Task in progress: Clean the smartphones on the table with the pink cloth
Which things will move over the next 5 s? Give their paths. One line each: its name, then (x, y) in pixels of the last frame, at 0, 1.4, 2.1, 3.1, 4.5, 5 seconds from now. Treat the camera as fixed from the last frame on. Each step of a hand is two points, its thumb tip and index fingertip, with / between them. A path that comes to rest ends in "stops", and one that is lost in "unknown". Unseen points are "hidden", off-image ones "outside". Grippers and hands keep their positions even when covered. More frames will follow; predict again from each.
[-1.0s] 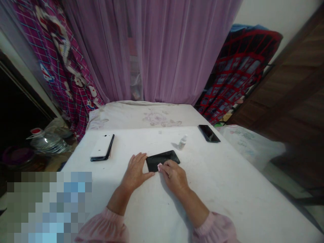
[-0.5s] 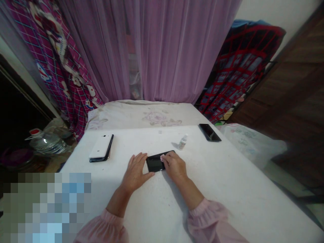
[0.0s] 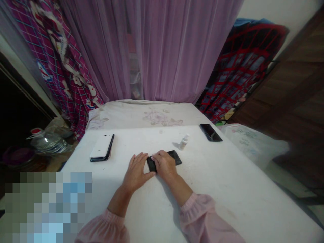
small pink cloth: (153, 158) (185, 159) (183, 159) (182, 161) (154, 164) (158, 174)
black smartphone: (164, 161) (165, 162) (165, 162) (165, 162) (172, 167) (172, 167)
left hand: (152, 172)/(149, 156) (152, 172)/(149, 156) (145, 172)/(144, 160) (148, 176)/(143, 161) (158, 179)/(155, 161) (158, 178)/(155, 160)
right hand: (155, 157)/(152, 158) (187, 160)/(184, 159) (187, 159)/(182, 157) (184, 163)/(180, 161) (156, 164)/(153, 165) (160, 174)/(154, 176)

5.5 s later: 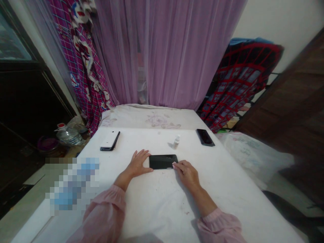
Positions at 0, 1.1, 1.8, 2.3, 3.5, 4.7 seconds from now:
small pink cloth: (174, 165) (171, 158) (154, 156) (173, 154) (170, 156) (158, 162)
right hand: (175, 166)/(172, 166) (172, 157)/(169, 157) (156, 156)/(154, 156) (175, 155)/(172, 154) (171, 156)/(169, 157) (160, 163)/(157, 163)

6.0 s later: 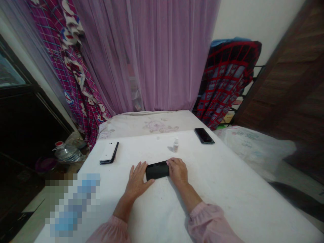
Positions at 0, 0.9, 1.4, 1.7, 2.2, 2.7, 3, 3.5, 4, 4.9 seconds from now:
small pink cloth: (168, 163) (157, 165) (171, 160) (157, 166) (172, 162) (175, 169) (171, 160) (172, 164) (163, 167) (172, 166)
right hand: (170, 163)/(167, 164) (159, 165)/(156, 166) (174, 161)/(170, 161) (159, 167)/(156, 168) (175, 163)/(171, 163) (177, 169)/(172, 170) (173, 161)/(169, 162) (174, 165)/(170, 165) (165, 167)/(162, 168) (174, 168)/(169, 168)

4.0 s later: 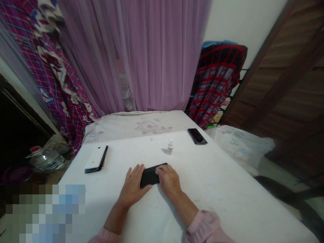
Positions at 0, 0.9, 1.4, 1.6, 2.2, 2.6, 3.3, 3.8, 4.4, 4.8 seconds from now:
small pink cloth: (157, 171) (166, 170) (157, 177) (168, 174) (160, 178) (169, 174) (165, 166) (165, 165) (170, 175) (166, 166)
right hand: (159, 172)/(155, 173) (168, 172)/(164, 172) (158, 178)/(154, 179) (169, 176)/(164, 175) (162, 179)/(158, 178) (172, 176)/(167, 175) (167, 168)/(163, 168) (168, 166)/(163, 166) (173, 178)/(167, 176) (168, 166)/(164, 166)

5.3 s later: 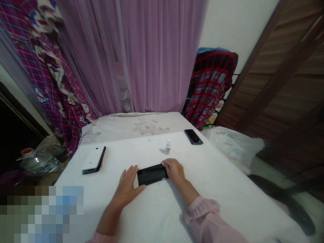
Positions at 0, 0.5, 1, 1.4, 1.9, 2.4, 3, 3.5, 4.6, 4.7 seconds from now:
small pink cloth: (163, 163) (147, 168) (162, 164) (147, 169) (154, 167) (139, 172) (141, 183) (141, 181) (157, 172) (156, 168)
right hand: (166, 164)/(162, 164) (148, 168)/(146, 170) (164, 164)/(161, 165) (149, 169)/(146, 171) (155, 166)/(152, 169) (140, 171)/(138, 173) (142, 184)/(139, 186) (142, 183)/(139, 183) (158, 172)/(155, 174) (157, 168)/(155, 169)

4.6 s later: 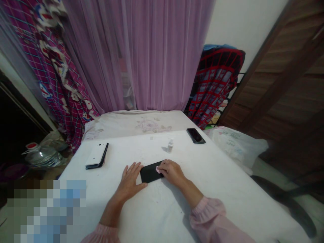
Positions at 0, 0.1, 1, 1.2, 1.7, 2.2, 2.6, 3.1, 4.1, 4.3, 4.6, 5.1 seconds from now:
small pink cloth: (158, 169) (158, 166) (165, 176) (171, 173) (167, 162) (156, 164) (149, 168) (163, 164) (140, 175) (142, 180) (140, 172) (142, 180)
right hand: (159, 169)/(157, 172) (159, 166)/(156, 167) (167, 176)/(164, 179) (173, 173)/(169, 176) (169, 161)/(166, 162) (156, 164)/(155, 166) (149, 168)/(147, 170) (164, 164)/(161, 166) (142, 176)/(140, 177) (144, 179)/(140, 181) (141, 171)/(141, 173) (143, 178)/(141, 180)

